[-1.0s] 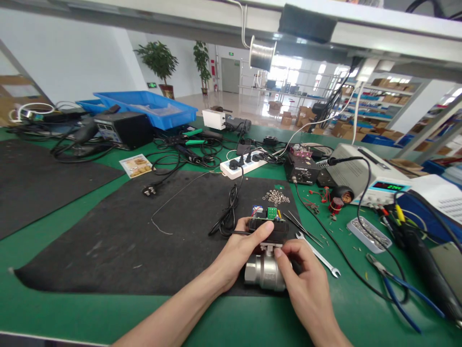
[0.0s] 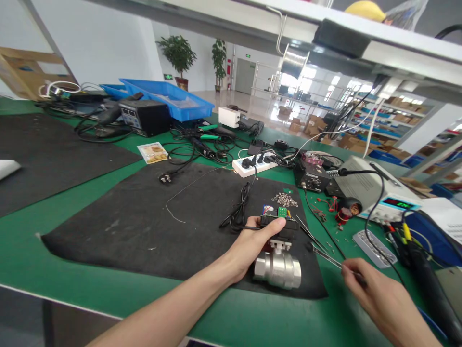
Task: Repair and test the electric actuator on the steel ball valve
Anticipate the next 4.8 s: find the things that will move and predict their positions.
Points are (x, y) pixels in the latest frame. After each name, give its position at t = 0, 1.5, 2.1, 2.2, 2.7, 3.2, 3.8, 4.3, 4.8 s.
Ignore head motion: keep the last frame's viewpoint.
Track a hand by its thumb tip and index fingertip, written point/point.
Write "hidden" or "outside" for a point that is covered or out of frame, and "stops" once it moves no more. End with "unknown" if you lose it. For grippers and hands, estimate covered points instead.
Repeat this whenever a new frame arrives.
steel ball valve with black electric actuator: (279, 251) (279, 251) (279, 252) (281, 252) (286, 244) (293, 243) stops
silver open-end wrench: (335, 263) hidden (318, 263) (320, 259) (311, 246) (306, 244) (303, 247) (314, 247) (309, 241)
left hand: (280, 221)/(274, 220) (277, 221)/(273, 223) (280, 223)/(273, 220) (281, 223)/(273, 220) (294, 215)/(278, 223) (294, 233)/(277, 226) (281, 249)/(280, 251) (293, 270)/(279, 253) (295, 298)/(284, 257)

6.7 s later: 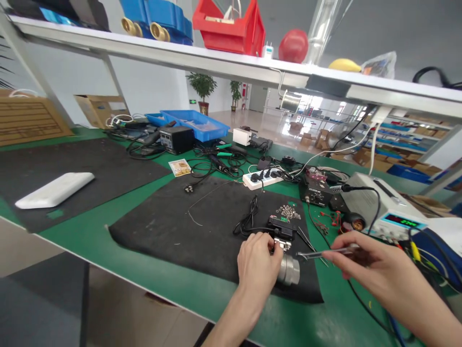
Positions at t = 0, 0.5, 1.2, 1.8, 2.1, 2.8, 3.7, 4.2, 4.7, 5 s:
steel ball valve with black electric actuator: (284, 250) (280, 260) (280, 250) (288, 267) (288, 267) (282, 249) (288, 269) (285, 272) (280, 263) (288, 266)
silver open-end wrench: (328, 254) (273, 232) (290, 236) hidden hidden (293, 228) (259, 220) hidden hidden hidden
left hand: (273, 244)/(273, 252) (287, 278)/(280, 252) (293, 291)/(283, 255) (292, 287)/(281, 253) (292, 288)/(282, 252) (293, 288)/(279, 260) (294, 289)/(281, 252) (288, 281)/(285, 261) (289, 275)/(279, 260) (293, 289)/(282, 256)
right hand: (326, 256)/(332, 252) (271, 230)/(274, 229) (290, 236)/(293, 233) (263, 231)/(256, 231) (263, 232)/(269, 229) (291, 225)/(291, 222) (250, 222)/(255, 230) (259, 212)/(270, 230) (272, 216)/(285, 234) (261, 202)/(274, 223)

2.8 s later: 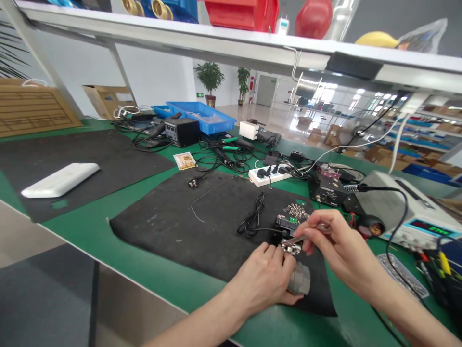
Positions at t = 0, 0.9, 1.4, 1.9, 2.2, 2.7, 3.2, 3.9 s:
steel ball valve with black electric actuator: (291, 254) (298, 278) (293, 283) (288, 272) (296, 274) (292, 248) (258, 221) (212, 243)
silver open-end wrench: (307, 234) (266, 224) hidden hidden hidden hidden (342, 307) (342, 307)
left hand: (302, 299)/(287, 266) (304, 301)/(290, 257) (297, 291)/(294, 267) (299, 285)/(287, 266) (302, 300)/(290, 261) (310, 280)/(290, 251) (221, 218)/(248, 216) (197, 243)/(209, 238)
right hand: (304, 231)/(304, 226) (257, 225)/(262, 234) (268, 214)/(279, 235) (282, 218)/(296, 239) (271, 203)/(285, 228) (321, 299)/(328, 314) (309, 300)/(315, 300) (256, 264)/(256, 237)

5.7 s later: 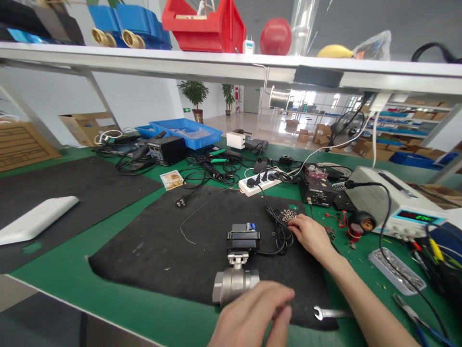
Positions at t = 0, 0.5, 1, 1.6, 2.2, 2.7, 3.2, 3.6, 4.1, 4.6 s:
right hand: (291, 226)/(289, 227) (299, 231)/(301, 229) (299, 232)/(303, 230) (300, 232)/(302, 232) (253, 268)/(251, 271) (249, 267)/(246, 269) (249, 274)/(242, 270) (248, 273)/(243, 268) (249, 268)/(246, 267) (262, 255)/(251, 249)

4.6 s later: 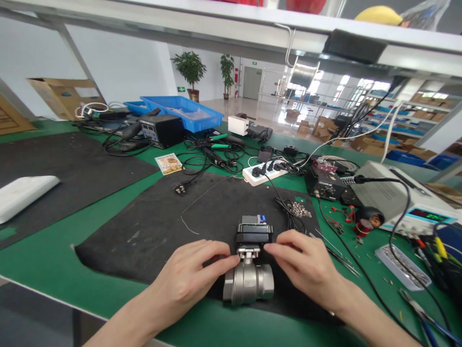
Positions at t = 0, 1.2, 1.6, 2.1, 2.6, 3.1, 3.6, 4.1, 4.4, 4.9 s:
small steel nut: hidden (207, 236) (207, 238) (202, 239) (272, 338) (240, 289) (245, 259) hidden hidden hidden
small steel nut: hidden hidden hidden (310, 198) (272, 324) (275, 286) (254, 259) (256, 256) stops
left hand: (219, 263)/(236, 261) (204, 251)/(206, 240) (205, 251)/(206, 241) (201, 250)/(202, 239) outside (230, 303)/(242, 296) (240, 266)/(243, 267) (236, 275)/(249, 266) (238, 269)/(250, 263) (237, 274)/(252, 267)
right hand: (279, 252)/(268, 245) (299, 201)/(302, 198) (302, 205)/(305, 200) (309, 199)/(309, 200) (273, 333)/(265, 321) (276, 297)/(270, 280) (257, 263)/(257, 264) (258, 260)/(259, 266) (258, 259)/(259, 268) (263, 259)/(260, 268)

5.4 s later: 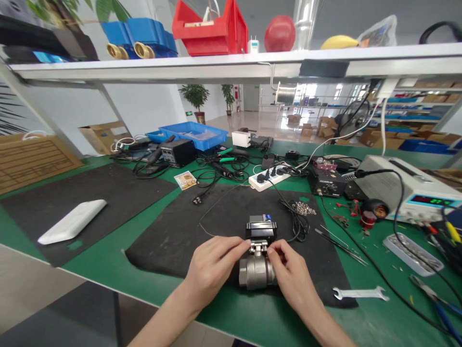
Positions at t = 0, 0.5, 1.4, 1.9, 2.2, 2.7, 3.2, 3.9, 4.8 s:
steel ball valve with black electric actuator: (258, 253) (258, 253) (262, 252) (259, 248) (259, 247) (258, 236) (262, 247) (258, 240) (258, 241)
left hand: (240, 253)/(251, 245) (239, 268)/(237, 253) (261, 292)/(251, 252) (232, 276)/(241, 268) (234, 268)/(237, 270) (226, 246)/(228, 246) (263, 233)/(268, 238) (260, 219)/(267, 215) (261, 288)/(267, 285)
right hand: (271, 249)/(268, 258) (273, 250)/(269, 258) (270, 295)/(269, 255) (266, 281)/(265, 252) (264, 276)/(265, 249) (264, 259)/(266, 241) (264, 271)/(269, 249) (263, 264)/(268, 245) (263, 259)/(268, 243)

